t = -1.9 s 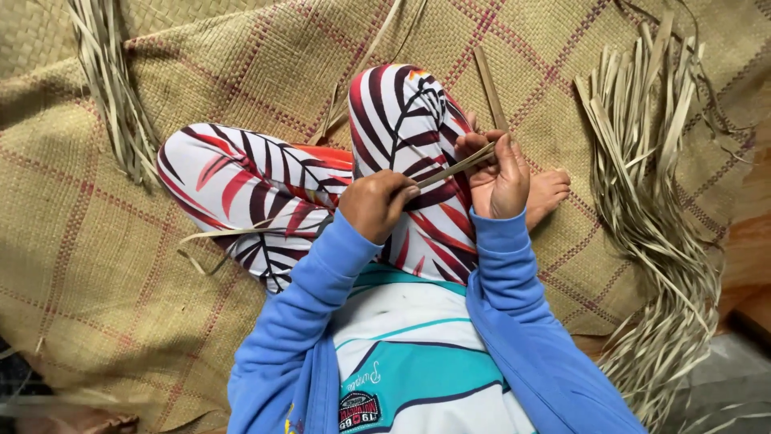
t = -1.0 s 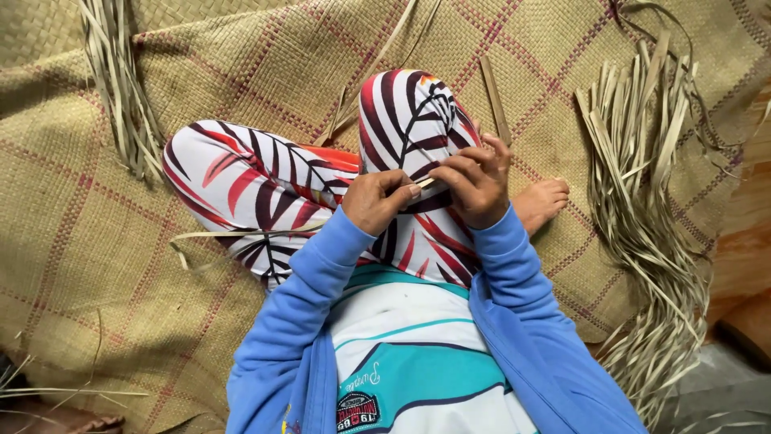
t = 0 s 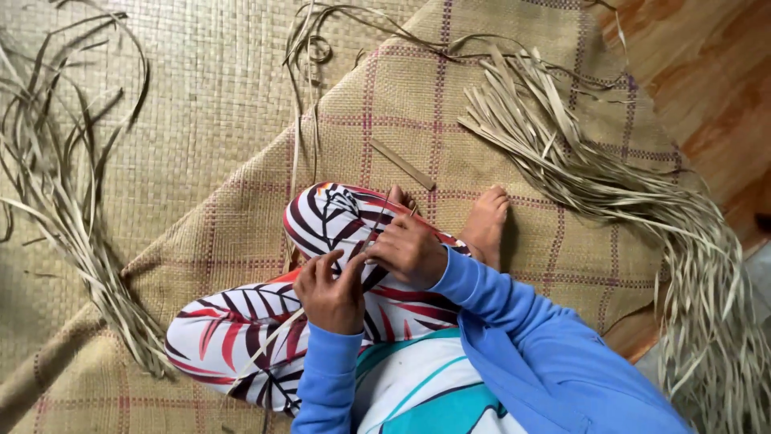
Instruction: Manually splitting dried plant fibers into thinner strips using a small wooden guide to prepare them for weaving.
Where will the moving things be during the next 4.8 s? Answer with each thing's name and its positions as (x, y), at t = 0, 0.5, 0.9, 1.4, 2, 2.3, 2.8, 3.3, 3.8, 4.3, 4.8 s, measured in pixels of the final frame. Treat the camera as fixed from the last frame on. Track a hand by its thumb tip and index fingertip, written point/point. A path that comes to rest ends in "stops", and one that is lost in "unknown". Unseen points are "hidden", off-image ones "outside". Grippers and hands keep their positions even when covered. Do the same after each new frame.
long dried fiber strip: (352, 263) (354, 253) (349, 258) (345, 265) (345, 275) (344, 277) (339, 272) (333, 274) (344, 271) (333, 269) (340, 278)
left hand: (362, 261)/(364, 254) (353, 269)/(349, 262) (354, 280)/(348, 273) (359, 288)/(355, 281) (367, 288)/(366, 282) (365, 292)/(362, 283) (341, 292)/(345, 296) (325, 293)/(330, 299) (358, 291)/(354, 297) (345, 280)/(353, 288) (370, 313)/(364, 307)
right hand: (365, 261)/(368, 254) (363, 263)/(365, 261) (359, 276)/(364, 273) (365, 283)/(375, 282) (371, 281)/(378, 287) (371, 285)/(378, 290) (357, 290)/(353, 279) (350, 295)/(344, 290) (365, 278)/(365, 285) (353, 278)/(336, 269) (381, 279)/(389, 286)

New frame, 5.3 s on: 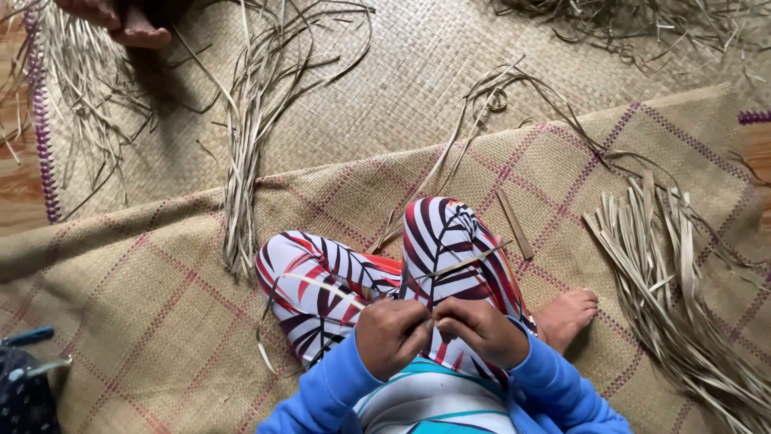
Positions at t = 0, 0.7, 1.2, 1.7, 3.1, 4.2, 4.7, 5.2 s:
long dried fiber strip: (422, 301) (412, 284) (410, 274) (387, 281) (433, 251) (414, 255) (399, 265) (337, 287)
left hand: (426, 324)/(423, 327) (415, 294)/(410, 284) (393, 276)/(408, 273) (386, 283)/(393, 291) (456, 245)/(453, 245) (381, 249)/(376, 250) (150, 330)/(159, 326) (229, 317)/(230, 310)
right hand: (442, 324)/(436, 324) (431, 298)/(422, 295) (416, 297)/(408, 286) (411, 353)/(410, 352) (503, 242)/(501, 238) (479, 260)/(485, 261) (603, 203)/(618, 209) unknown

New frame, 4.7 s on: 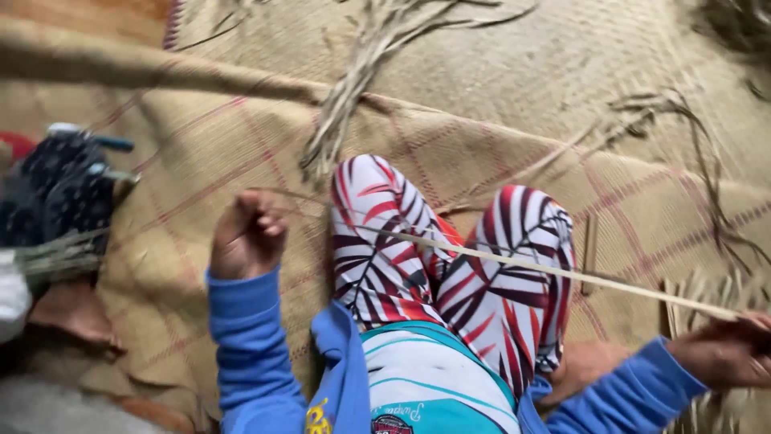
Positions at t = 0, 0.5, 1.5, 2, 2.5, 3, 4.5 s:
flat wooden guide stick: (589, 253) (589, 253) (589, 253) (589, 253) (616, 251) (675, 237) (649, 334)
long dried fiber strip: (494, 257) (411, 238) hidden hidden hidden hidden hidden
long dried fiber strip: (560, 151) (560, 151) (560, 151) (560, 151) (607, 167) (620, 105) (754, 270)
left hand: (238, 198)/(248, 199) (301, 214)/(303, 207) (324, 148)/(318, 143) (463, 190)/(470, 175) (502, 200)/(494, 193) (514, 178)/(516, 174) (622, 284)/(633, 281)

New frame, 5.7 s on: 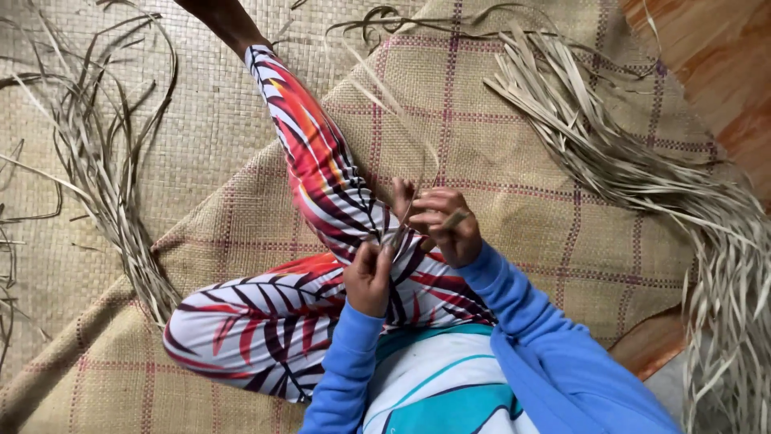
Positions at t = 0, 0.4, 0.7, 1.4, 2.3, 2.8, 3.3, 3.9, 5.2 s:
flat wooden guide stick: (446, 227) (423, 257) (422, 250) (422, 244) (413, 237) (396, 232) (367, 231) (362, 134) (362, 221)
long dried fiber strip: (431, 169) (430, 188) (408, 186) (407, 176) (404, 172) (402, 167) (349, 183) (319, 220) (332, 178)
left hand: (388, 248)/(387, 259) (411, 276)/(407, 280) (405, 273)/(399, 276) (405, 271)/(398, 281) (396, 252)/(396, 256) (384, 263)/(386, 265) (357, 278)/(364, 287) outside (386, 288)/(387, 291)
right hand: (436, 230)/(413, 224) (402, 270)/(412, 269) (393, 257)/(411, 258) (396, 256)/(414, 252) (379, 244)/(402, 244) (364, 254)/(390, 248) (331, 236)/(363, 246) (332, 127)/(358, 148) (309, 216)/(339, 228)

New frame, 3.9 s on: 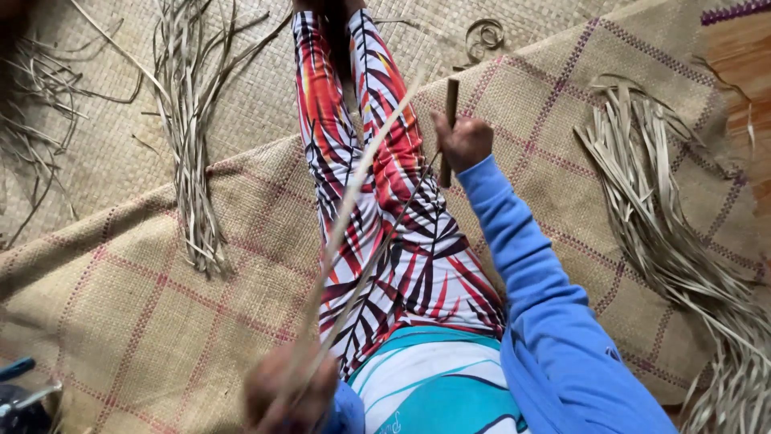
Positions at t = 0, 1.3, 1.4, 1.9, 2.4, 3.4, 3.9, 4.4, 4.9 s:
flat wooden guide stick: (448, 133) (436, 213) (427, 137) (428, 223) (408, 235) (450, 131) (376, 250) (376, 239) (384, 241)
long dried fiber strip: (416, 193) (436, 158) (438, 96) (453, 222) (422, 240) (403, 236) (410, 268) (452, 316) (451, 323)
left hand: (297, 384)/(312, 375) (430, 280)/(427, 283) (438, 285)/(436, 288) (414, 269)/(417, 274) (406, 264)/(399, 268) (328, 418)/(318, 422) outside outside outside
right hand: (435, 115)/(447, 144) (403, 186)/(417, 208) (410, 118)/(400, 150) (397, 212)/(419, 239) (388, 238)/(410, 245) (434, 115)/(453, 142) (363, 246)/(368, 239) (363, 246)/(386, 245) (369, 249)/(387, 252)

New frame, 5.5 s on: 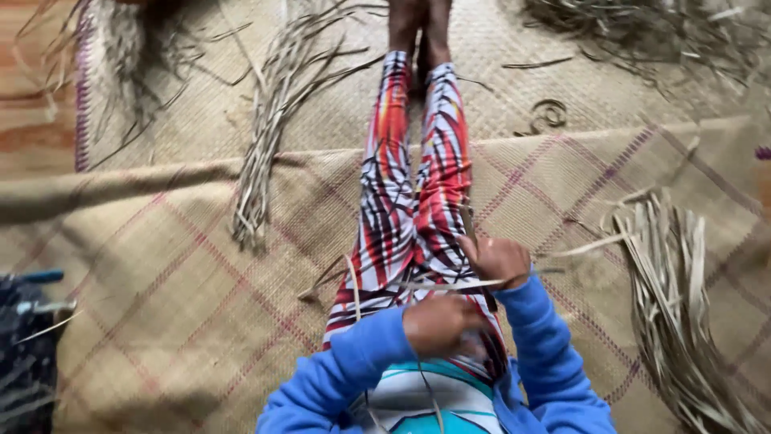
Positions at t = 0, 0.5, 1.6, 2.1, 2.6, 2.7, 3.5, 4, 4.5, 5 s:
flat wooden guide stick: (475, 251) (488, 259) (465, 212) (471, 214) (452, 226) (449, 230) (460, 228) (517, 248) (449, 249) (482, 227)
long dried fiber strip: (458, 286) (451, 243) (412, 229) (444, 245) (386, 255) (416, 254) (426, 280) (426, 256) (407, 268) (415, 270)
left hand: (476, 352)/(487, 330) (462, 279)/(458, 278) (433, 274)/(432, 278) (382, 324)/(379, 334) (352, 255)/(353, 243) (413, 247)/(412, 231) (411, 291)/(407, 306) (404, 282)/(401, 292) (443, 295)/(434, 309) (319, 266)/(312, 277)
right hand: (464, 242)/(486, 259) (485, 240)/(482, 264) (459, 204)/(456, 226) (462, 204)/(450, 191) (437, 209)/(454, 237) (429, 214)/(449, 240) (446, 213)/(463, 238) (506, 239)/(479, 227) (435, 233)/(440, 253) (473, 210)/(483, 242)

